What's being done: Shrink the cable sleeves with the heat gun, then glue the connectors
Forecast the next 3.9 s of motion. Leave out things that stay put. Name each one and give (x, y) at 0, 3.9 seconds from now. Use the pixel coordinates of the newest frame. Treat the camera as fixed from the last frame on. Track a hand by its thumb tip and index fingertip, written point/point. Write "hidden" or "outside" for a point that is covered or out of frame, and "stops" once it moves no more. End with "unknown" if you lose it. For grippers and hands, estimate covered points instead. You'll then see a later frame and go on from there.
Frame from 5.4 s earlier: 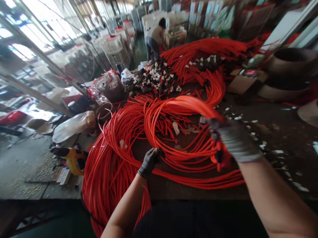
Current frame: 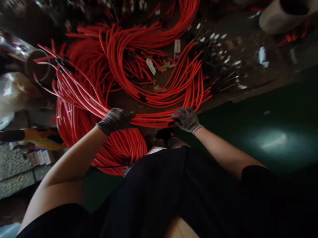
bundle of red sleeved cables with black tape: (149, 120) (154, 113)
left hand: (134, 127)/(130, 117) (152, 120)/(149, 122)
right hand: (178, 122)/(175, 116) (188, 83)/(186, 79)

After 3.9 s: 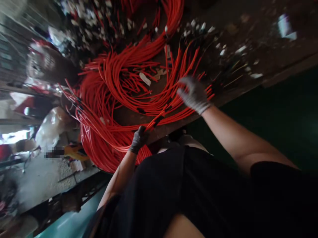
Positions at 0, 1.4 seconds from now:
right hand: (175, 93)/(174, 89) (183, 99)/(180, 104)

